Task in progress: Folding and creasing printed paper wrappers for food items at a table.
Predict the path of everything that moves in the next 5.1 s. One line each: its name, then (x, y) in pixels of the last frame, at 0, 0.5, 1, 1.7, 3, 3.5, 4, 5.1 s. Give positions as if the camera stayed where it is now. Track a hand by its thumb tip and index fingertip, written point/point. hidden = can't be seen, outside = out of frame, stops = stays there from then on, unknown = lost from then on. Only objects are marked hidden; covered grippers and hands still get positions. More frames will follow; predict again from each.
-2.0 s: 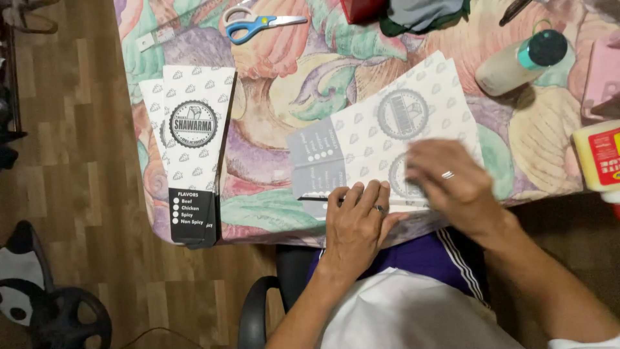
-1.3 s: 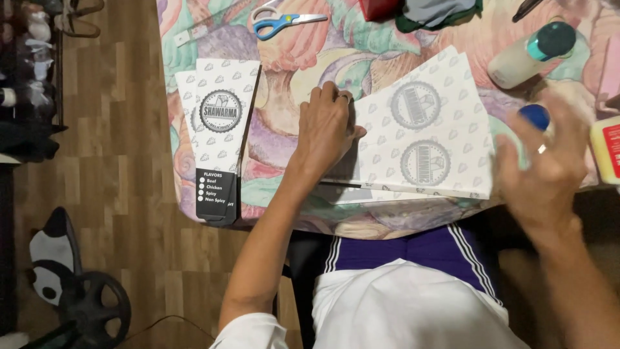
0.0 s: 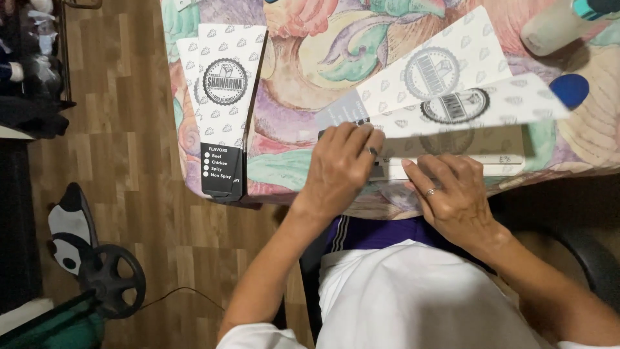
printed shawarma paper wrapper: (441, 121) (424, 132) (417, 134) (423, 143) (422, 142) (423, 139) (423, 137) (421, 142)
left hand: (377, 137)/(379, 138) (356, 148)/(345, 123) (317, 140)/(327, 128) (309, 137)/(323, 129) (346, 161)/(354, 162) (343, 161)/(356, 158) (343, 161)/(356, 158) (342, 160)/(370, 158)
right hand: (408, 181)/(406, 164) (405, 130)/(410, 129) (408, 136)/(411, 135) (404, 159)/(406, 160) (448, 169)/(429, 164) (460, 166)/(447, 161) (479, 162)/(457, 155) (484, 178)/(473, 167)

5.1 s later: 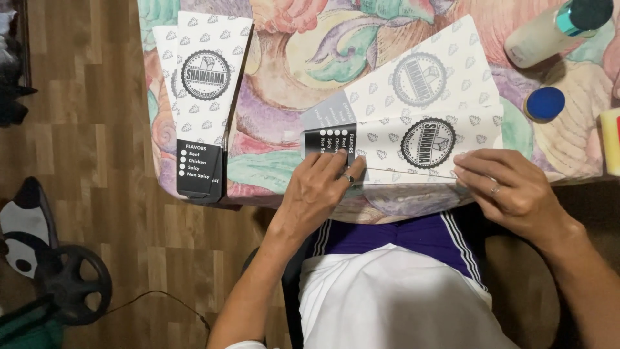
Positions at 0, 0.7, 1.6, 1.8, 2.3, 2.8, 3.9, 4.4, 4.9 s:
printed shawarma paper wrapper: (409, 145) (409, 146) (398, 144) (398, 144) (389, 148) (389, 148) (407, 141) (412, 142) (414, 143)
round blue lid: (544, 104) (558, 98) (325, 131) (308, 121) (292, 139) (298, 138) (464, 106) (370, 115) (480, 141)
left hand: (330, 161)/(358, 160) (373, 196)/(385, 163) (362, 187)/(387, 164) (365, 188)/(389, 164) (371, 192)/(392, 164) (368, 191)/(389, 168) (354, 190)/(390, 162) (348, 189)/(389, 168) (362, 183)/(394, 165)
right hand: (468, 183)/(459, 172) (537, 103)/(545, 78) (340, 144)/(331, 130) (324, 133)/(315, 119) (315, 150)/(311, 138) (322, 148)/(315, 136) (459, 117)/(464, 104) (368, 134)/(366, 122) (461, 150)/(470, 143)

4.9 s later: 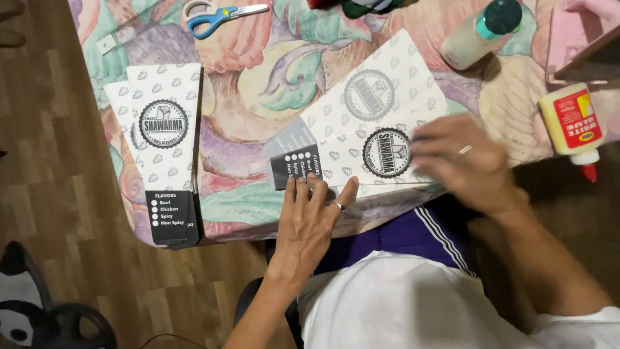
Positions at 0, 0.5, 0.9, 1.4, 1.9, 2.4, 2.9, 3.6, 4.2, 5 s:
printed shawarma paper wrapper: (368, 158) (371, 161) (299, 112) (163, 143) stops
printed shawarma paper wrapper: (356, 116) (356, 116) (356, 116) (356, 116) (368, 131) stops
round blue lid: (420, 151) (502, 139) (501, 134) (498, 128) stops
left hand: (328, 203)/(354, 181) (323, 194)/(341, 182) (236, 172)/(238, 152) (196, 187)/(151, 191) (229, 186)/(176, 176) (314, 207)/(275, 166) (313, 203)/(279, 163) (311, 203)/(293, 190) (307, 204)/(292, 192) (305, 200)/(291, 194)
right hand: (410, 159)/(416, 151) (461, 147)/(469, 136) (450, 120)/(454, 130) (482, 132)/(490, 114) (416, 190)/(417, 177) (448, 184)/(461, 160) (450, 179)/(459, 168) (438, 180)/(449, 169) (373, 194)/(375, 184) (374, 189)/(373, 182)

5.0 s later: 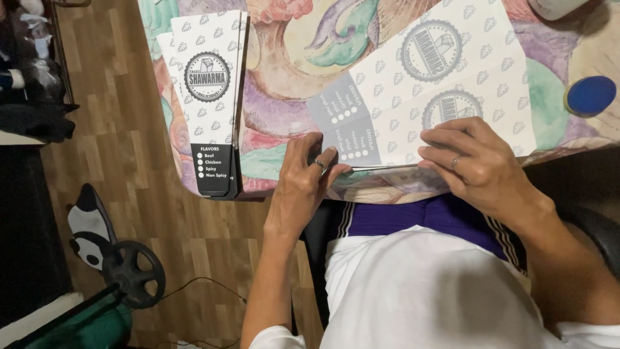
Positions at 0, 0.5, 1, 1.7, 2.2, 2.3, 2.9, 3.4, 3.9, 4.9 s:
left hand: (346, 162)/(331, 154) (346, 167)/(331, 154) (346, 163)/(331, 152) (352, 167)/(334, 150) (348, 159)/(339, 151) (350, 162)/(340, 151) (342, 167)/(337, 160) (336, 164)/(332, 160) (334, 164)/(325, 160) (336, 154)/(336, 159)
right hand: (422, 157)/(422, 150) (422, 158)/(422, 150) (417, 167)/(423, 150) (417, 150)/(423, 152) (397, 161)/(395, 157) (396, 160)/(390, 156) (395, 159)/(391, 157) (389, 160)/(389, 159) (393, 156)/(392, 159) (389, 152)/(396, 151)

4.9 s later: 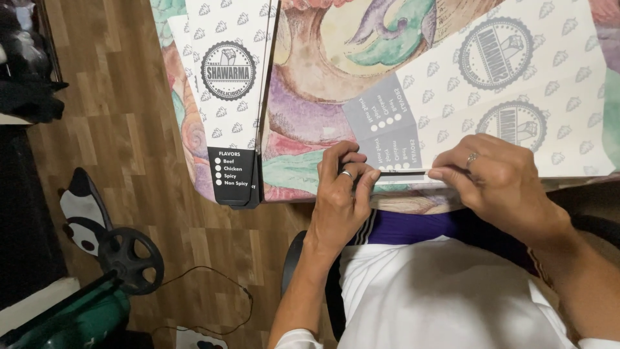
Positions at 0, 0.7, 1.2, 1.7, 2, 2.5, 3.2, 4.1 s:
left hand: (372, 170)/(370, 174) (375, 168)/(367, 174) (367, 166)/(368, 170) (398, 197)/(411, 173) (417, 208)/(420, 176) (389, 198)/(429, 174) (386, 185)/(459, 173) (388, 187)/(467, 170)
right hand: (431, 170)/(439, 169) (431, 165)/(440, 167) (433, 164)/(441, 165) (453, 166)/(467, 168) (467, 171)/(472, 168) (463, 163)/(476, 168) (501, 167)/(509, 167) (503, 165)/(524, 167)

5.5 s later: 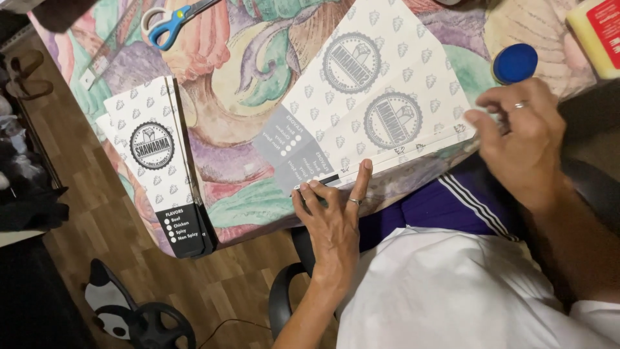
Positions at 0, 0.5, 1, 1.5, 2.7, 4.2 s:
printed shawarma paper wrapper: (358, 105) (358, 104) (358, 104) (356, 104) (352, 108) (347, 112)
round blue lid: (515, 63) (465, 107) (465, 128) (460, 132) (360, 170) hidden
left hand: (319, 202)/(365, 165) (320, 203)/(365, 163) (323, 202)/(365, 163) (330, 200)/(366, 164) (355, 199)/(325, 176) (343, 187)/(334, 185)
right hand: (471, 110)/(481, 103) (441, 126)/(454, 113) (441, 149)/(448, 136) (438, 150)/(441, 138) (345, 189)/(337, 162) (375, 170)/(368, 165)

